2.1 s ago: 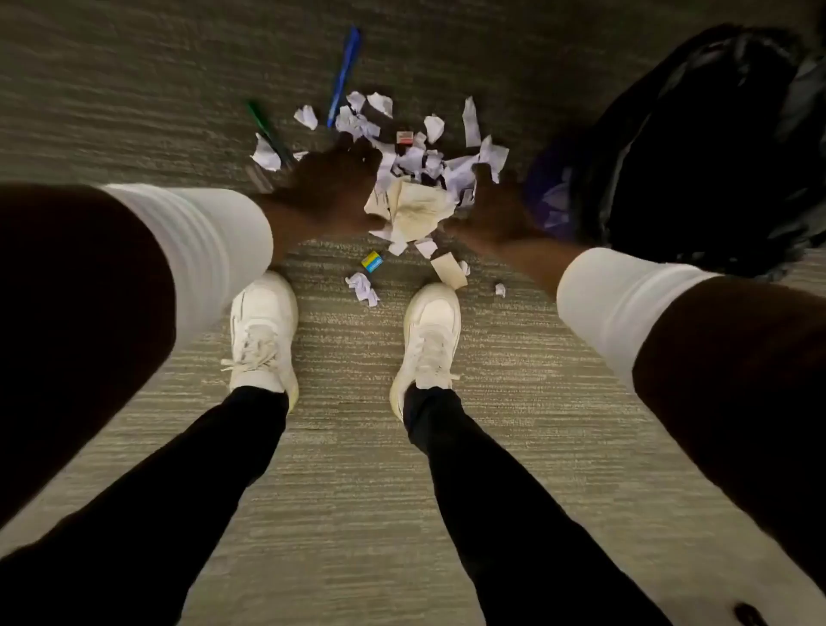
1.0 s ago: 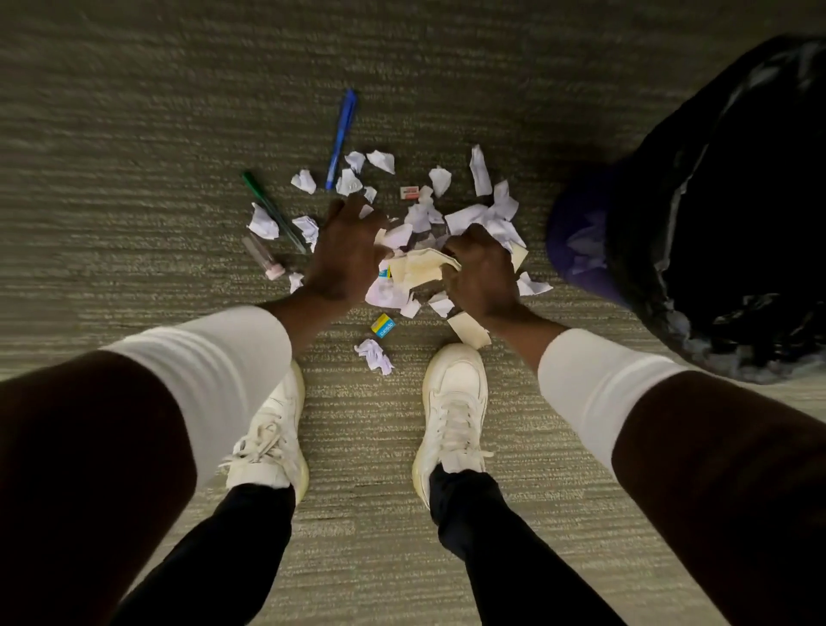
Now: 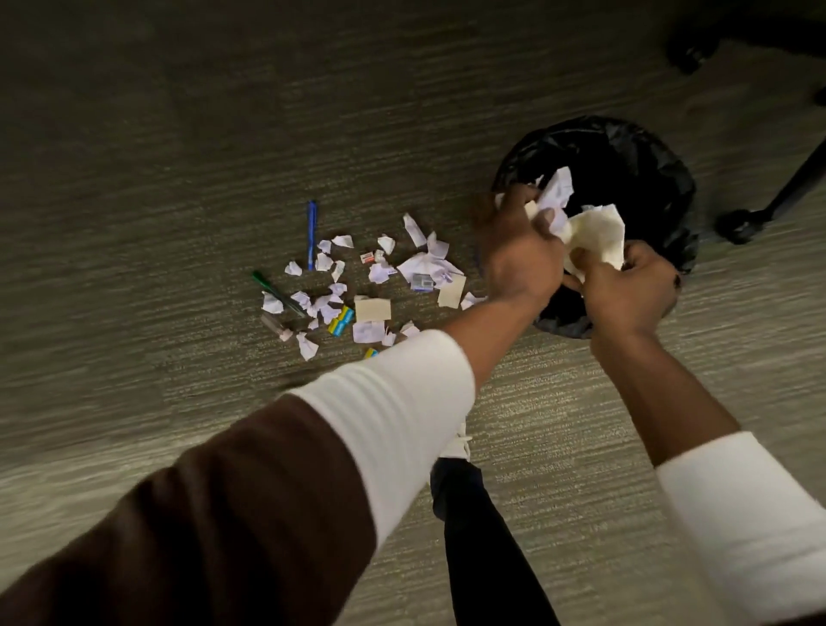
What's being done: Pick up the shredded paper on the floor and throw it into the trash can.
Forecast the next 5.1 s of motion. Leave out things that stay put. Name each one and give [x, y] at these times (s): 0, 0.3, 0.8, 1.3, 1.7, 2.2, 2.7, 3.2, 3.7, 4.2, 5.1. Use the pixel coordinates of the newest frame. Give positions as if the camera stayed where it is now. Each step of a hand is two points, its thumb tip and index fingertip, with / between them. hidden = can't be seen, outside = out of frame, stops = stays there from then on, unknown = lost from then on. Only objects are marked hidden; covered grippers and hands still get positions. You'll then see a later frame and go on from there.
bunch of paper scraps: [551, 200] [530, 212] hidden hidden hidden hidden hidden hidden hidden hidden hidden
beige card with paper scraps: [373, 308] [373, 308] [373, 308] [373, 308] [375, 310] [375, 317] [359, 300] [456, 251] [541, 236] hidden hidden
bunch of paper scraps: [429, 266] [429, 266] [429, 266] [429, 266] [406, 268] [404, 287] [416, 280] [539, 269] hidden hidden hidden
bunch of paper scraps: hidden hidden hidden hidden hidden hidden hidden [373, 302] [373, 302] [373, 302] [372, 319]
left hand: [537, 220]/[528, 202] [576, 214]/[539, 195] [384, 279]/[379, 289] [379, 311]/[328, 283] [378, 314]/[353, 289] [367, 324]/[369, 308] [358, 306]/[351, 296] [460, 258]/[445, 253] [562, 237]/[526, 203] [375, 353]/[346, 337] [355, 371]/[362, 346]
right hand: [581, 252]/[592, 253] [587, 233]/[599, 221] [449, 275]/[445, 264] [395, 289]/[425, 238] [374, 289]/[382, 247] [404, 296]/[402, 291] [416, 297]/[408, 293] [517, 275]/[525, 268] [588, 240]/[594, 231] [396, 307]/[401, 281] [387, 352]/[369, 322]

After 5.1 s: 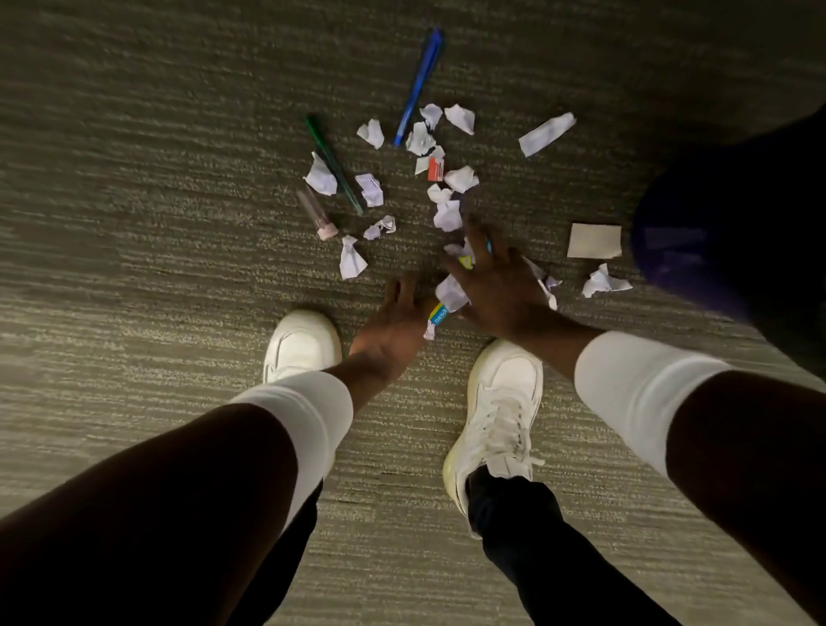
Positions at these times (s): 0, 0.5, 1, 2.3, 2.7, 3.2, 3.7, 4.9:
bunch of paper scraps: [460, 253] [477, 278] [679, 306] hidden hidden hidden hidden hidden
crumpled white paper scrap: [429, 329] [431, 320] [534, 255] hidden hidden hidden hidden hidden
bunch of paper scraps: hidden hidden hidden [459, 292] [456, 285] [445, 310] [448, 302] hidden
bunch of paper scraps: hidden hidden [514, 286] [514, 286] [514, 286] [455, 295] [486, 284] hidden
left hand: [413, 319]/[431, 286] [417, 314]/[419, 300] [572, 256]/[559, 252] [453, 332]/[402, 237] [455, 327]/[466, 262] [437, 288]/[442, 278] [418, 303]/[435, 302] unknown
right hand: [465, 308]/[453, 256] [482, 293]/[477, 281] [644, 300]/[661, 283] [549, 306]/[603, 296] [485, 313]/[529, 261] [458, 293]/[446, 256] [489, 291]/[491, 272] outside

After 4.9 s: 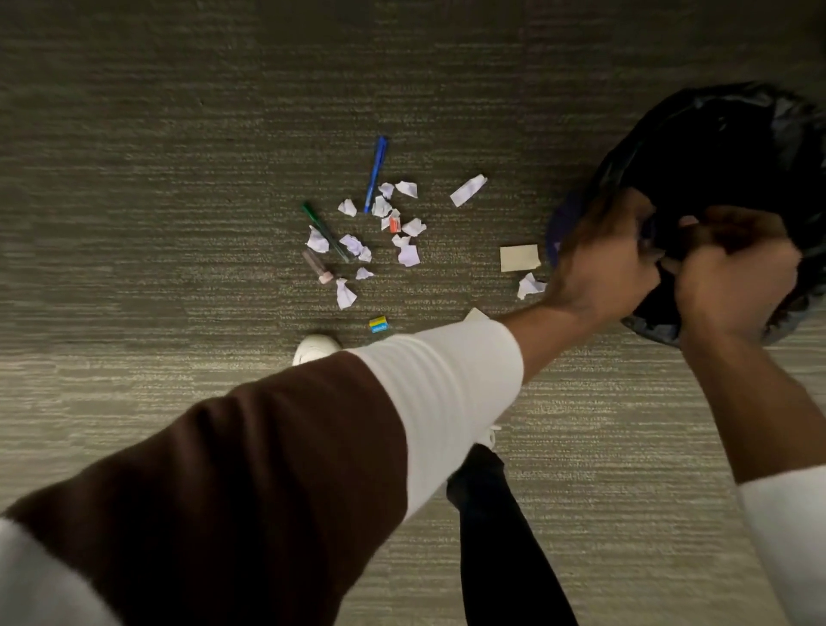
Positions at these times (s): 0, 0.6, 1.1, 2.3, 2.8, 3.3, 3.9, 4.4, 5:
bunch of paper scraps: [356, 248] [356, 248] [356, 248] [352, 227] [378, 273] [373, 285] [535, 238] [663, 273] hidden
bunch of paper scraps: [398, 219] [398, 219] [398, 219] [391, 217] [404, 254] [423, 285] [582, 268] hidden hidden
right hand: [695, 216]/[705, 213] [717, 249]/[724, 230] [611, 221]/[596, 202] [388, 256]/[381, 214] [408, 265]/[399, 250] [437, 290]/[419, 278] [571, 272]/[584, 253] [737, 243]/[757, 234] [492, 333]/[536, 339]

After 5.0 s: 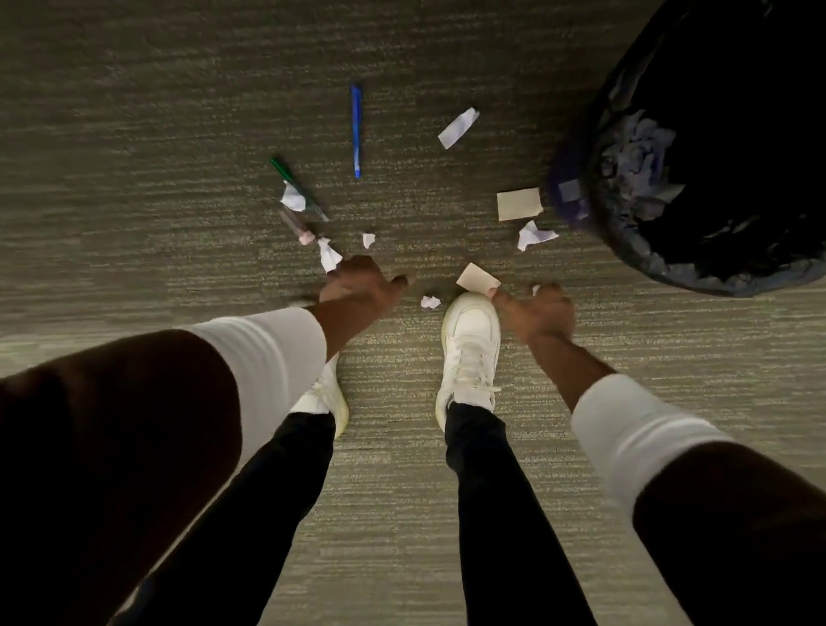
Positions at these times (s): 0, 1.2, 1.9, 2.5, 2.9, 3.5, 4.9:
beige card scrap: [478, 280] [467, 272] [521, 222] [593, 176] [651, 139] hidden hidden
small crumpled paper scraps: [430, 302] hidden [485, 216] [740, 143] hidden hidden hidden
beige card scrap: [519, 204] [519, 204] [519, 204] [519, 204] [519, 204] [519, 204] [481, 239]
yellow and blue wrapper with scraps: [365, 270] [365, 270] [365, 270] [365, 270] [365, 270] [365, 270] [384, 260]
left hand: [412, 271]/[361, 272] [423, 303]/[439, 293] [484, 220]/[473, 222] [735, 161]/[741, 94] [525, 218]/[528, 208] [380, 262]/[314, 240] [368, 268]/[382, 265]
right hand: [488, 288]/[537, 293] [467, 274]/[474, 269] [515, 222]/[536, 226] [743, 185]/[757, 190] [561, 216]/[558, 199] [492, 242]/[502, 190] [495, 247]/[496, 246]

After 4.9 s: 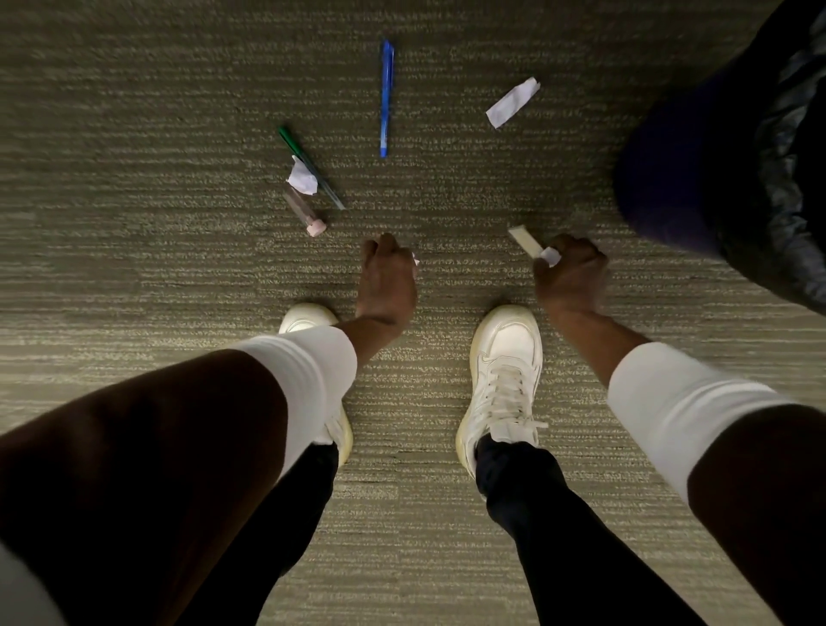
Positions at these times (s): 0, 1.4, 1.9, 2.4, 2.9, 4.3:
white paper strip: [512, 102] [512, 102] [512, 102] [493, 115] [494, 147] hidden
crumpled white paper scrap: [302, 177] [302, 177] [302, 177] [307, 175] [319, 169] hidden
right hand: [549, 252]/[549, 251] outside [605, 122]/[580, 126] [489, 123]/[503, 86] [504, 134]/[512, 127] outside

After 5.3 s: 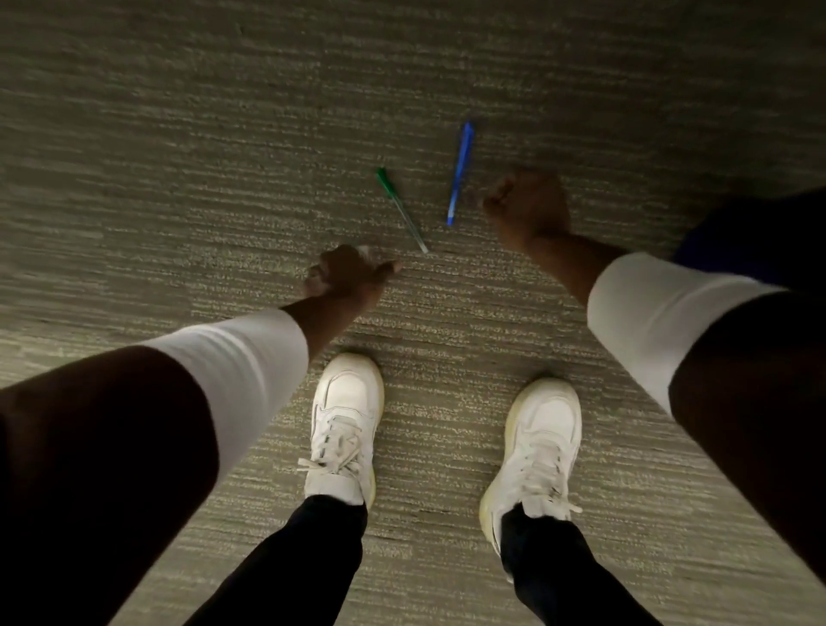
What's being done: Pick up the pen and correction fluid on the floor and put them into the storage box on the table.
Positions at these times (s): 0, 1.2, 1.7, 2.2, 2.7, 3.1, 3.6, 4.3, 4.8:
blue pen: [460, 174] [399, 199] [413, 259] [475, 375] [657, 412] hidden hidden hidden hidden
green pen: [403, 209] [377, 205] [388, 266] [442, 400] [800, 576] hidden hidden hidden hidden
correction fluid with pink cap: [370, 257] [331, 315] [311, 334] [321, 391] [328, 465] hidden hidden hidden hidden
left hand: [404, 260]/[369, 279] [353, 310]/[337, 319] [340, 323]/[318, 338] [363, 368]/[332, 386] [402, 417]/[345, 422] [553, 532]/[395, 479] unknown
right hand: [483, 198]/[492, 202] [397, 219]/[413, 184] [419, 277]/[423, 268] [462, 392]/[477, 402] [589, 420]/[641, 450] unknown

